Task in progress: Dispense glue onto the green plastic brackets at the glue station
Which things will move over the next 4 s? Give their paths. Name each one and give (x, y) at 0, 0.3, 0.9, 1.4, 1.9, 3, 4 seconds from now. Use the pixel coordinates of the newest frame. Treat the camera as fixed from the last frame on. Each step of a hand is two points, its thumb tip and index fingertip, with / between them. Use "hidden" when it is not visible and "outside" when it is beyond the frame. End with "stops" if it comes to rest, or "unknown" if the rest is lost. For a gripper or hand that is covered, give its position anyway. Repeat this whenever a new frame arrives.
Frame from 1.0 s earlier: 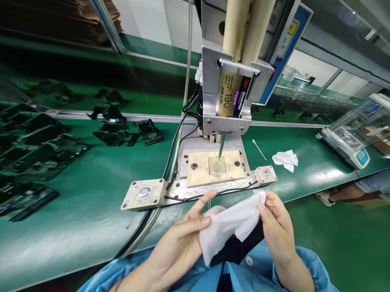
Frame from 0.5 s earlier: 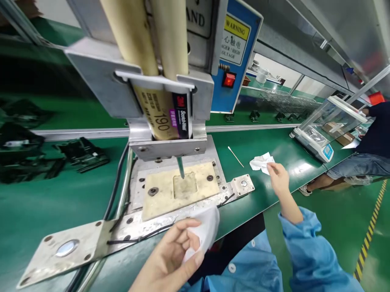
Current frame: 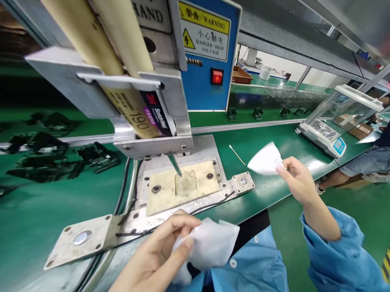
white wiping cloth: (209, 246) (213, 242) (197, 226) (200, 235) (199, 230) (198, 243) hidden
white wiping cloth: (266, 161) (233, 273) (208, 261) (220, 263) (209, 260) hidden outside
right hand: (276, 166)/(280, 172) (259, 236)/(265, 236) (237, 288)/(237, 252) (231, 286)/(247, 272) (229, 254)/(232, 253) outside outside/(208, 275)

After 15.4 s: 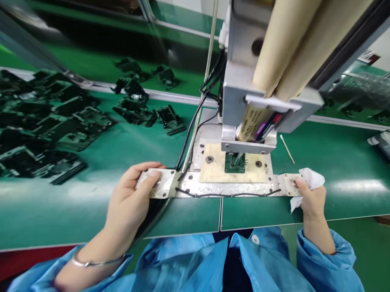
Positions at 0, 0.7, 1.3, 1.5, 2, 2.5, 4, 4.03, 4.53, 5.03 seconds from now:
white wiping cloth: (310, 181) (311, 180) (310, 180) (311, 180) (311, 181) (312, 180) (313, 182) (313, 182) (331, 196) (244, 278)
green plastic bracket: (235, 161) (235, 161) (235, 161) (235, 161) (235, 161) (235, 161) (237, 159) (237, 158) (221, 238) outside
left hand: (161, 170)/(160, 166) (163, 173)/(157, 168) (162, 174)/(157, 168) (162, 174)/(157, 168) (164, 174)/(156, 168) (164, 173)/(158, 168) (237, 171)/(232, 147) (237, 170)/(233, 148) (233, 198)/(243, 210) (232, 271)/outside
right hand: (295, 178)/(301, 173) (296, 178)/(307, 184) (296, 177)/(305, 182) (296, 178)/(305, 180) (295, 178)/(302, 178) (295, 178)/(303, 183) (301, 177)/(304, 184) (301, 177)/(304, 184) (318, 190)/(317, 197) outside/(242, 290)

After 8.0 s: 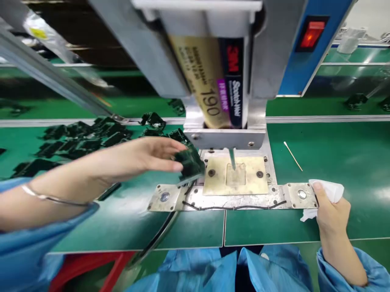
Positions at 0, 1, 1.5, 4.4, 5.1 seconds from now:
white wiping cloth: (327, 192) (326, 191) (319, 189) (319, 189) (322, 189)
green plastic bracket: (190, 164) (236, 169) stops
left hand: (195, 176)/(192, 159) (239, 181)/(235, 159) (185, 178)/(182, 169) (173, 183)/(173, 180) (174, 186)/(172, 181)
right hand: (313, 184)/(313, 188) (312, 182)/(312, 186) (299, 188)/(307, 181) (300, 188)/(304, 180) (303, 188)/(310, 181)

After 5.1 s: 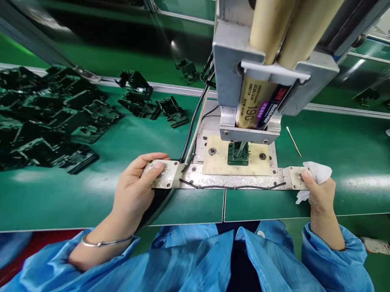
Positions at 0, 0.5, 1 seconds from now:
left hand: (168, 162)/(165, 157) (166, 161)/(166, 157) (221, 168)/(210, 133)

